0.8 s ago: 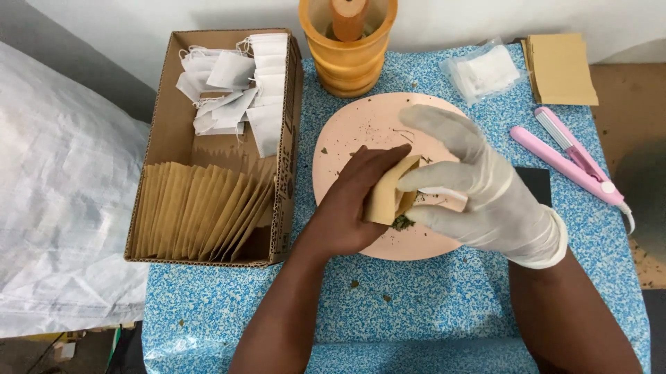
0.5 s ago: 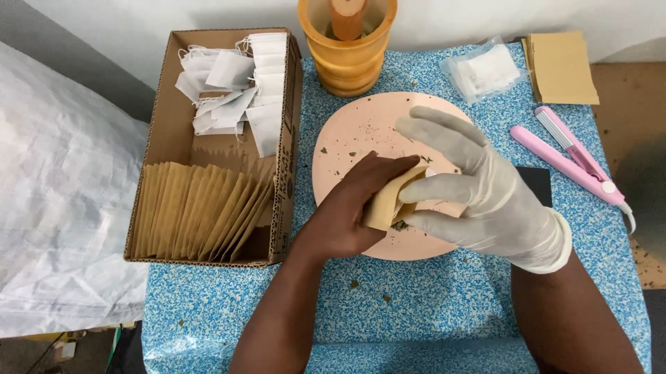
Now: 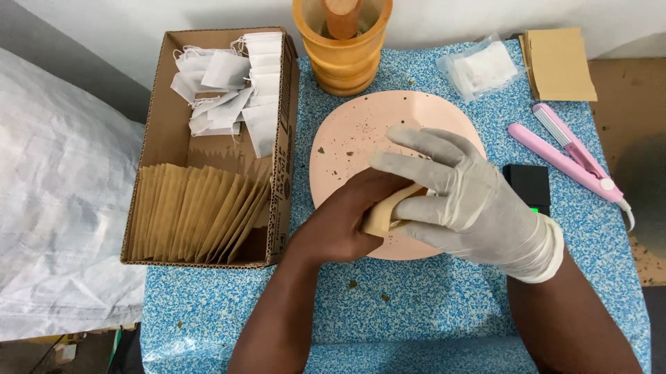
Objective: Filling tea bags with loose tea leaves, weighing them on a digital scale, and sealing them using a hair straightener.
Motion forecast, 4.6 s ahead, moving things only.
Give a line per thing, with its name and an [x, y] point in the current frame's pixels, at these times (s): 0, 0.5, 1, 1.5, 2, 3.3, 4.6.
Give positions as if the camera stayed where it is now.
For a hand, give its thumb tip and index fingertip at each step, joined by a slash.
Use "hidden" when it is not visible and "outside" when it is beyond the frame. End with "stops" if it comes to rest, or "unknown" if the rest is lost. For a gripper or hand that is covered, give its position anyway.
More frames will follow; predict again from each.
brown paper pouch: [389, 210] [399, 178] [397, 180] [395, 180] [395, 182] [387, 177] [387, 180]
left hand: [388, 230]/[426, 180] [359, 192]/[388, 155] [352, 191]/[383, 147] [355, 193]/[382, 150] [361, 199]/[389, 157] [355, 186]/[383, 151] [373, 183]/[380, 150]
right hand: [393, 209]/[402, 211] [407, 186]/[413, 176] [411, 192]/[418, 188] [404, 197]/[428, 197] [406, 187]/[410, 183] [398, 189]/[392, 172] [396, 183]/[397, 185]

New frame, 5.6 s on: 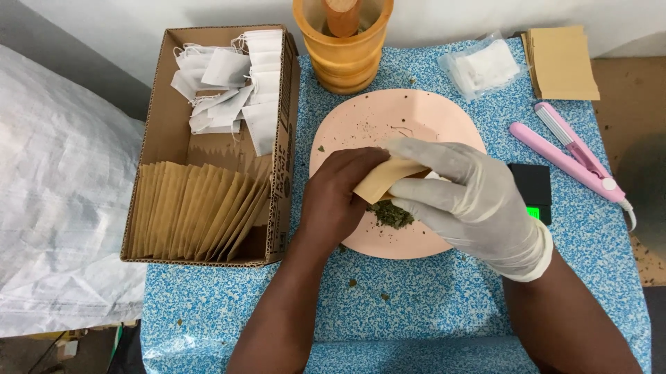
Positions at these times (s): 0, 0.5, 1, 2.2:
brown paper pouch: [388, 178] [395, 172] [403, 206] [389, 187]
left hand: [368, 183]/[384, 152] [351, 186]/[382, 139] [396, 206]/[394, 148] [384, 179]/[376, 178]
right hand: [395, 187]/[398, 186] [413, 166]/[406, 179] [430, 185]/[414, 207] [569, 168]/[572, 136]

